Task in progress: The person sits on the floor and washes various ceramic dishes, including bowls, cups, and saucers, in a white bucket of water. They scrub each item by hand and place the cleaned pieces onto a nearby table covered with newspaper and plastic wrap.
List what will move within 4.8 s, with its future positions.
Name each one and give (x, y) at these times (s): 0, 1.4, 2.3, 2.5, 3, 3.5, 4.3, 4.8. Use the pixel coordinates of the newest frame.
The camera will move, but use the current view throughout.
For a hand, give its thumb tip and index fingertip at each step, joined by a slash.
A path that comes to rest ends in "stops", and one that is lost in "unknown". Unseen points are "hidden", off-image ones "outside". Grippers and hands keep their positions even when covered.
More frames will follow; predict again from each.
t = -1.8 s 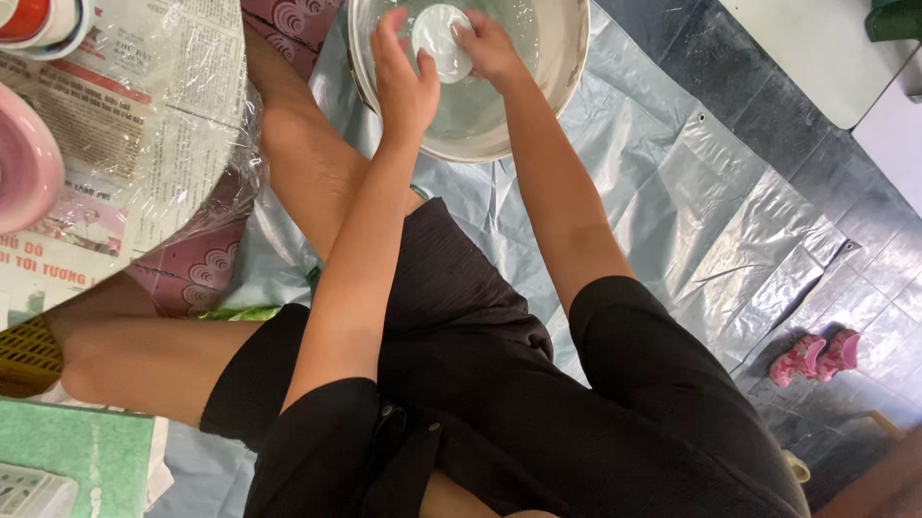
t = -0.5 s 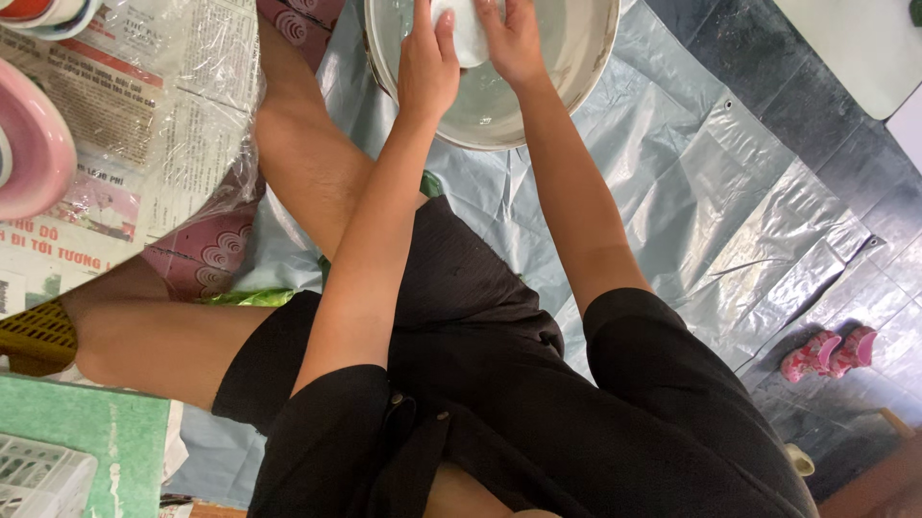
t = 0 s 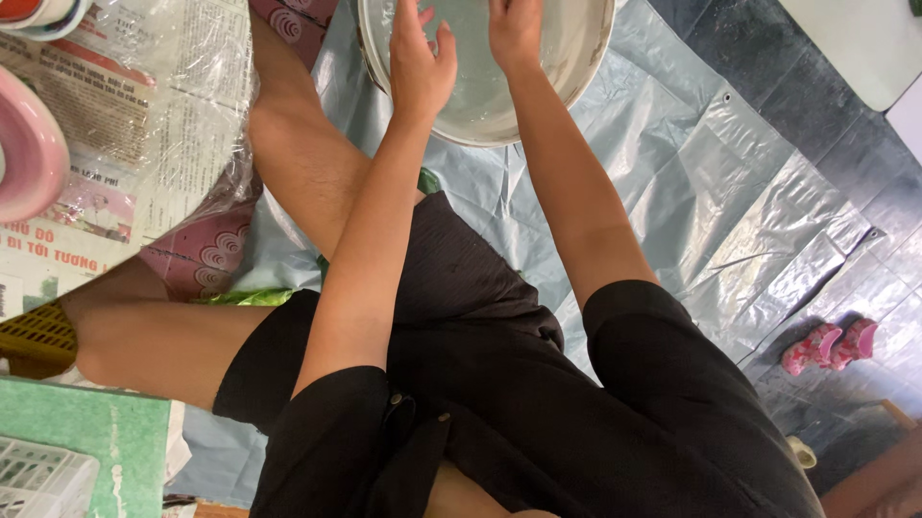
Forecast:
small white saucer: hidden (469, 21) (467, 27) (461, 29) outside (466, 33) (460, 17) (460, 16)
left hand: (443, 27)/outside (456, 21)/(445, 20) (469, 43)/(439, 17) (448, 17)/outside (457, 40)/outside (445, 21)/outside (452, 25)/outside (461, 20)/outside
right hand: outside/(507, 10) outside outside outside outside (478, 15)/(477, 19) (468, 3)/outside (468, 3)/outside

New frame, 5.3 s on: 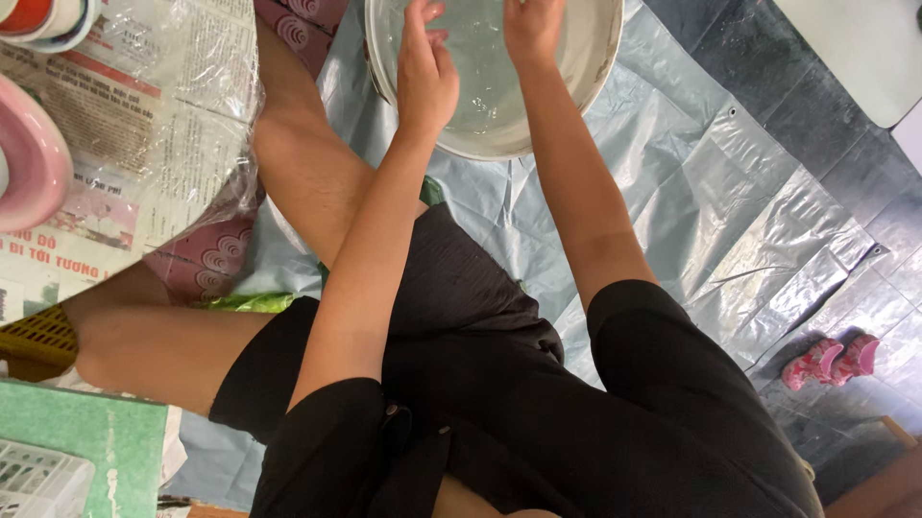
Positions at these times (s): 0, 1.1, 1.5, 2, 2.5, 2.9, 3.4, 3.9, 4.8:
small white saucer: hidden (455, 32) (464, 41) (465, 40) (554, 9) (492, 17) (515, 37) (488, 33) (171, 119)
left hand: (436, 49)/outside (443, 32)/(430, 14) (452, 36)/(439, 31) (451, 34)/(438, 17) (443, 27)/outside (438, 24)/outside (445, 27)/outside (447, 77)/(431, 54) (160, 234)/(202, 227)

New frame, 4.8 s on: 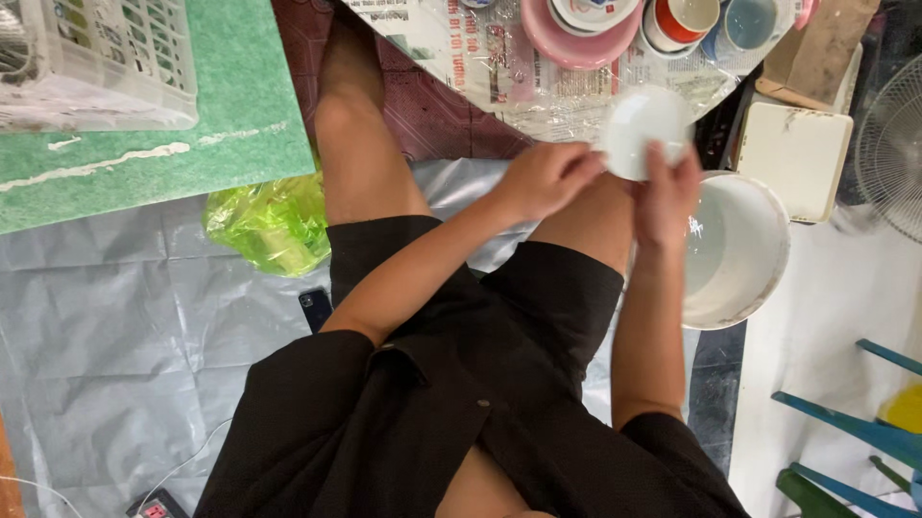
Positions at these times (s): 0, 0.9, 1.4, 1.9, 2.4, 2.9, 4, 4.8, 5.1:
blue and white patterned teacup: (478, 3) (478, 3) (478, 3) (478, 3) outside (522, 98) (637, 214) (669, 233) (675, 237)
right hand: (654, 147)/(658, 133) (442, 128)/(448, 95) (436, 139)/(440, 107) (440, 143)/(445, 114) (456, 151)/(463, 121) (499, 158)/(567, 104) (635, 224)/(672, 214) (671, 242)/(720, 230) (702, 256)/(739, 248)

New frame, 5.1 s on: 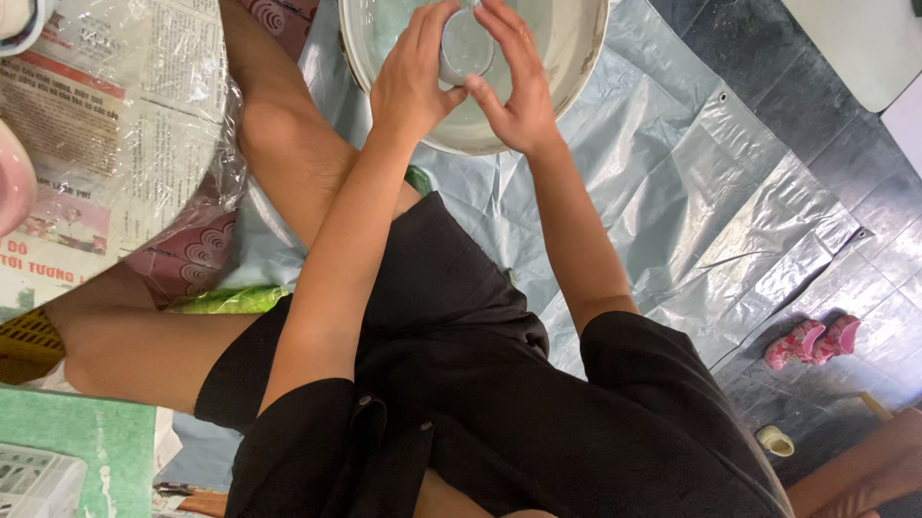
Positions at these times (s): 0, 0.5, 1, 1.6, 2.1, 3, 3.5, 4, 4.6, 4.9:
blue and white patterned teacup: (464, 46) (466, 46) (464, 41) (447, 13) (443, 22) (463, 48) (463, 45) (460, 47) (467, 37) (489, 15)
left hand: (467, 88)/(453, 5) (460, 85)/(455, 13) (467, 81)/(455, 3) (448, 41)/outside (422, 47)/(438, 0) (463, 87)/(453, 13) (452, 74)/(451, 5) (455, 79)/(452, 6) (475, 77)/outside (481, 83)/(452, 1)
right hand: (469, 78)/(484, 17) (453, 94)/(460, 71) (461, 72)/(469, 63) outside (445, 32)/(447, 15) (447, 93)/(448, 45) (444, 81)/(457, 49) (448, 87)/(455, 43) (479, 42)/(471, 40) outside

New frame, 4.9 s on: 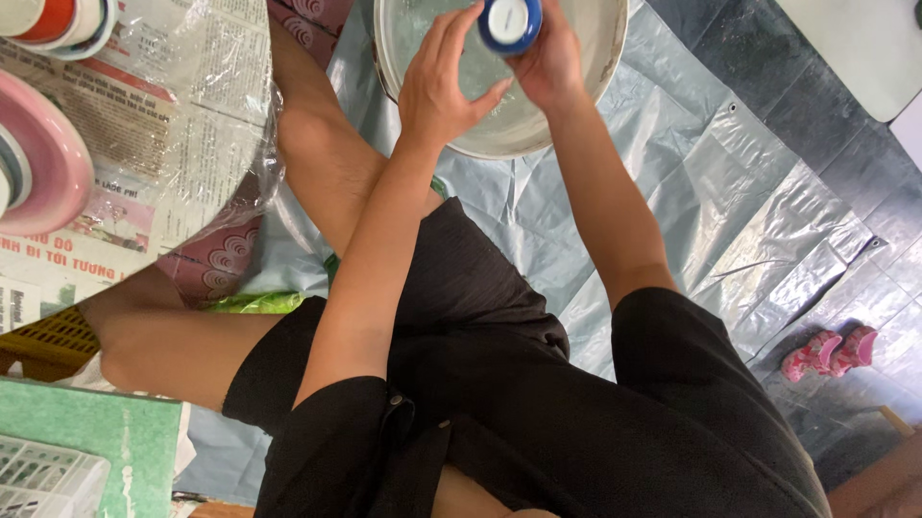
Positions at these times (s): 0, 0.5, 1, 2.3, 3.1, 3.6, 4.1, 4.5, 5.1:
blue and white patterned teacup: (509, 22) (459, 61) (476, 29) (491, 57) (489, 48) (476, 35) (476, 29) (475, 23) (467, 32)
left hand: (502, 84)/(476, 4) (469, 47)/(465, 10) (466, 71)/(457, 7) (480, 89)/(478, 15) (501, 75)/(474, 10) (474, 48)/(461, 10) (469, 46)/(463, 9) (471, 42)/(468, 1) (468, 44)/(467, 3)
right hand: outside (454, 34)/(452, 36) (470, 38)/(473, 22) (470, 101)/(476, 79) (516, 23)/(494, 18) (466, 16)/(463, 25) (460, 33)/(469, 29) (462, 11)/(464, 20) (463, 9)/(457, 15)

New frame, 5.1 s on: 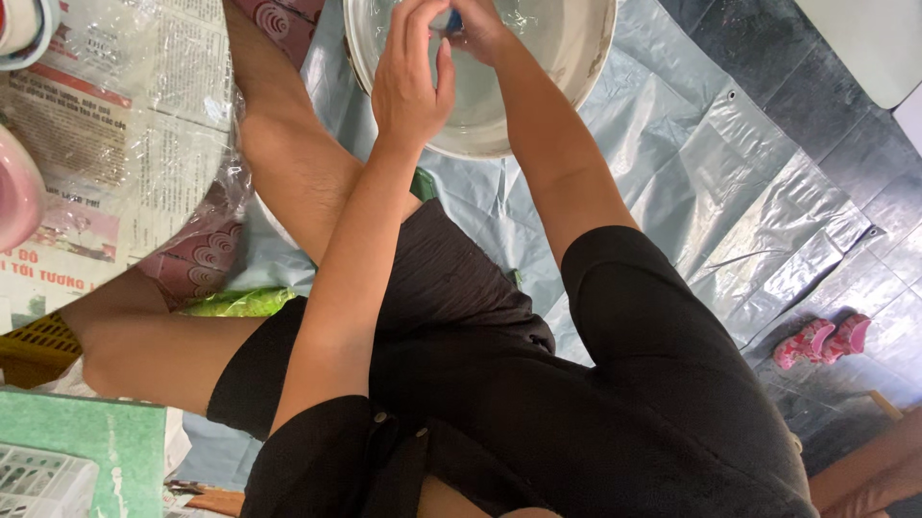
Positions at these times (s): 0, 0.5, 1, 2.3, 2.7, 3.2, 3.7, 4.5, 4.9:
blue and white patterned teacup: (448, 20) (448, 21) (467, 0) (463, 14) (455, 17) hidden hidden (474, 38) (476, 43)
left hand: (442, 46)/(440, 3) (443, 47)/(442, 7) (443, 48)/(446, 11) (443, 48)/(442, 8) (444, 50)/(439, 7) (445, 52)/(439, 5) (446, 54)/(442, 9) (481, 78)/outside (478, 76)/(464, 1)
right hand: outside/(437, 1) outside/(448, 1) outside outside/(461, 1) outside/(445, 9) unknown

